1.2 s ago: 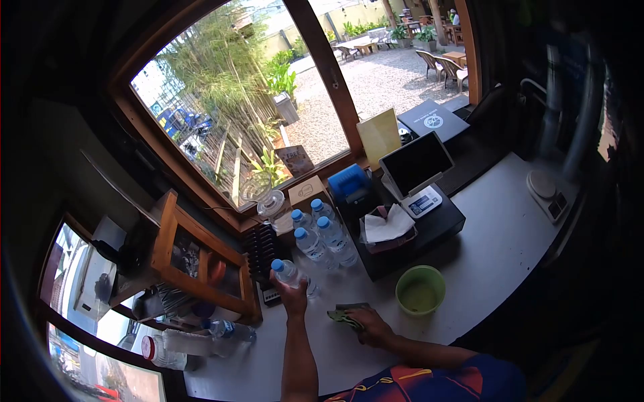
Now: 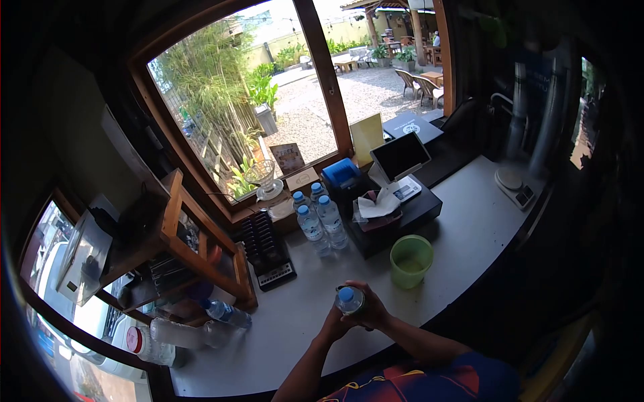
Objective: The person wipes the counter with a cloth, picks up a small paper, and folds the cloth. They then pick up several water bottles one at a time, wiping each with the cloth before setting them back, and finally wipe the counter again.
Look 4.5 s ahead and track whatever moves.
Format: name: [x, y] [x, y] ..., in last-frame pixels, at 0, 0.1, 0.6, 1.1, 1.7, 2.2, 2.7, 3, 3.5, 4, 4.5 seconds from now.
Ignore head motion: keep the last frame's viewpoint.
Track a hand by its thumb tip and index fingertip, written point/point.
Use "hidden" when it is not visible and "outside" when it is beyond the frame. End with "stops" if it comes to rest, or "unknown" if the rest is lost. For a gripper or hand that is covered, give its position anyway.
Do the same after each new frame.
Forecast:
clear water bottle with blue cap: [349, 301] [351, 302] [344, 297] [353, 293] [360, 287] [362, 288] [359, 295] [338, 258] [337, 235] [338, 234] [342, 234]
green cloth: [360, 316] [358, 312] [344, 291] [345, 281] [352, 277] [362, 277] [381, 290] [368, 286] stops
left hand: [365, 319]/[357, 296] [364, 319]/[356, 299] [361, 321]/[361, 306] [364, 319]/[363, 304] [376, 303]/[366, 290] [378, 309]/[364, 292] [369, 308]/[354, 295] [354, 277]/[339, 266] [352, 258]/[338, 246] [353, 258]/[333, 247] [341, 275]/[332, 267]
right hand: [339, 321]/[348, 284] [343, 323]/[352, 288] [341, 310]/[327, 283] [351, 310]/[338, 277] [353, 303]/[357, 264] [354, 308]/[362, 259] [364, 309]/[371, 277] [355, 306]/[363, 276] [354, 303]/[358, 280] [356, 300]/[359, 281] [361, 298]/[361, 285]

